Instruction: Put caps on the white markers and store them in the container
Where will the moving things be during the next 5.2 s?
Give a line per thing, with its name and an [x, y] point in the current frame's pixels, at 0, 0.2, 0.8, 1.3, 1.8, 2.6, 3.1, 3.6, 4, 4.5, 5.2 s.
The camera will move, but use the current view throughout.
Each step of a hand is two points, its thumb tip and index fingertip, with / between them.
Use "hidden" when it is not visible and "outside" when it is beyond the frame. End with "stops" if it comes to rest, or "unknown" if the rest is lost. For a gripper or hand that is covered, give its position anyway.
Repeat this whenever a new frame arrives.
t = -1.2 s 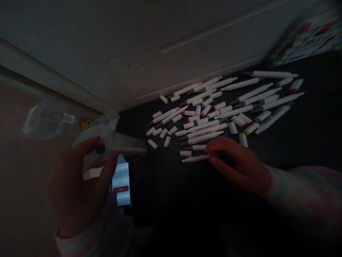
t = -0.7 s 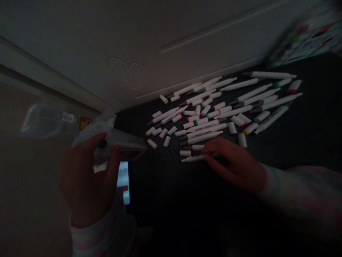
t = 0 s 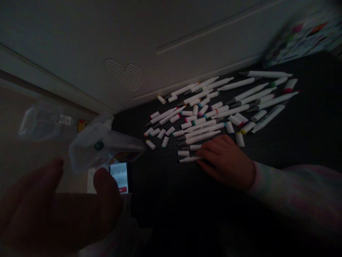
white marker with grey collar: [193, 158] [193, 158] [195, 159] [207, 152] [220, 134] [229, 129] [211, 138] [210, 141] [212, 138] [214, 135] [214, 134]
white marker cap with green end: [165, 142] [165, 142] [165, 141] [166, 142] [174, 148] [192, 153] [191, 157] [193, 157] [190, 155] [190, 154] [188, 151]
right hand: [200, 162]/[198, 157] [201, 162]/[198, 158] [200, 161]/[198, 158] [209, 157]/[206, 152] [223, 126]/[221, 129] [236, 122]/[239, 119] [217, 133]/[213, 133] [214, 136]/[211, 136] [215, 134]/[211, 134] [219, 130]/[214, 131] [218, 130]/[215, 132]

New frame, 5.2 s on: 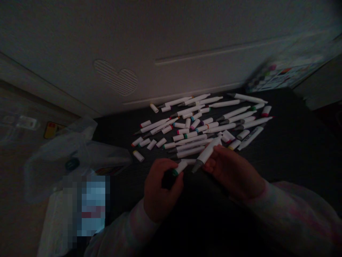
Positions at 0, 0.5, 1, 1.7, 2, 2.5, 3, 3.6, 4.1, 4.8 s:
white marker with grey collar: [207, 152] [208, 152] [211, 150] [211, 150] [210, 153] [216, 157] [222, 166] [221, 170] [225, 172] [236, 178]
white marker cap with green end: [180, 168] [180, 171] [182, 171] [183, 170] [182, 169] [189, 174] [191, 180] [195, 190] [205, 194] [211, 202]
left hand: [178, 174]/[177, 167] [179, 177]/[179, 169] [176, 175]/[178, 169] [175, 172]/[178, 169] [179, 174]/[178, 167] [188, 180]/[187, 172] [195, 186]/[196, 177] [205, 200]/[193, 199] [203, 212]/[202, 203] [204, 218]/[200, 210]
right hand: [211, 148]/[209, 150] [212, 148]/[209, 150] [214, 147]/[213, 146] [214, 151]/[212, 147] [212, 156]/[209, 149] [212, 157]/[207, 160] [209, 163]/[209, 170] [208, 160]/[210, 174] [216, 159]/[211, 178] [236, 178]/[224, 195]

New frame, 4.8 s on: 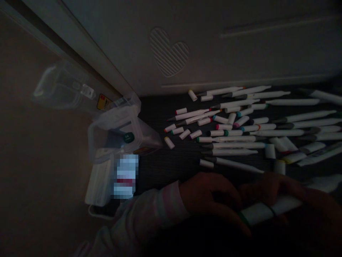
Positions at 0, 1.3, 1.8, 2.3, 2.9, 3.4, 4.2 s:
white marker with grey collar: [299, 198] [306, 193] [304, 193] [302, 189] [299, 186] [298, 184] [298, 180]
white marker cap with green end: [256, 214] [251, 211] [252, 210] [254, 212] [251, 206] [250, 201] [245, 190]
left hand: [244, 228]/[240, 217] [254, 232]/[234, 211] [255, 234]/[234, 211] [260, 241]/[236, 205] [257, 236]/[236, 204] [254, 223]/[237, 206] [242, 203]/[233, 201]
right hand: [299, 198]/[272, 211] [281, 183]/[262, 195] [280, 180]/[261, 192] [276, 180]/[260, 191] [273, 177]/[261, 186] [272, 174]/[266, 188] [267, 169]/[261, 180]

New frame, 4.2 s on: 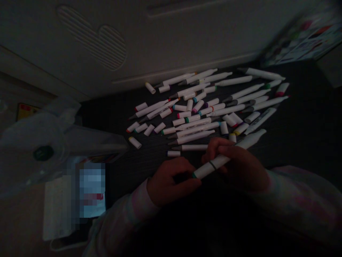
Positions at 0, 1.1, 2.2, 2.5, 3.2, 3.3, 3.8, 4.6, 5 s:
white marker with grey collar: [235, 150] [234, 150] [235, 151] [235, 151] [238, 148] [238, 149] [237, 151] [232, 155] [230, 155]
white marker cap with green end: [204, 171] [202, 169] [201, 169] [201, 168] [197, 165] [199, 167] [202, 168] [205, 177] [207, 180]
left hand: [200, 183]/[197, 183] [200, 180]/[195, 182] [199, 178]/[194, 182] [199, 178]/[193, 182] [196, 174]/[189, 179] [197, 175]/[190, 179] [200, 179]/[194, 181] [210, 198]/[197, 186] [211, 204]/[198, 185]
right hand: [214, 147]/[212, 158] [213, 147]/[212, 157] [213, 147]/[212, 156] [214, 146]/[213, 155] [218, 143]/[217, 153] [216, 145]/[215, 154] [216, 146]/[214, 156] [215, 152]/[208, 166] [212, 152]/[207, 166]

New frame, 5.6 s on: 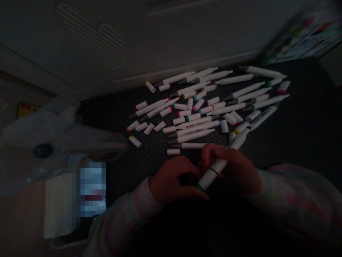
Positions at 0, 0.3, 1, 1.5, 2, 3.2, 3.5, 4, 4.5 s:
white marker with grey collar: [230, 153] [230, 153] [230, 150] [232, 146] [232, 146] [232, 149] [232, 149] [231, 150] [233, 151]
white marker cap with green end: [207, 180] [207, 179] [206, 175] [205, 169] [205, 170] [201, 168] [201, 168] stops
left hand: [213, 204]/[199, 183] [212, 203]/[199, 184] [212, 196]/[199, 181] [209, 184]/[199, 180] [208, 185]/[199, 181] [201, 178]/[198, 176] stops

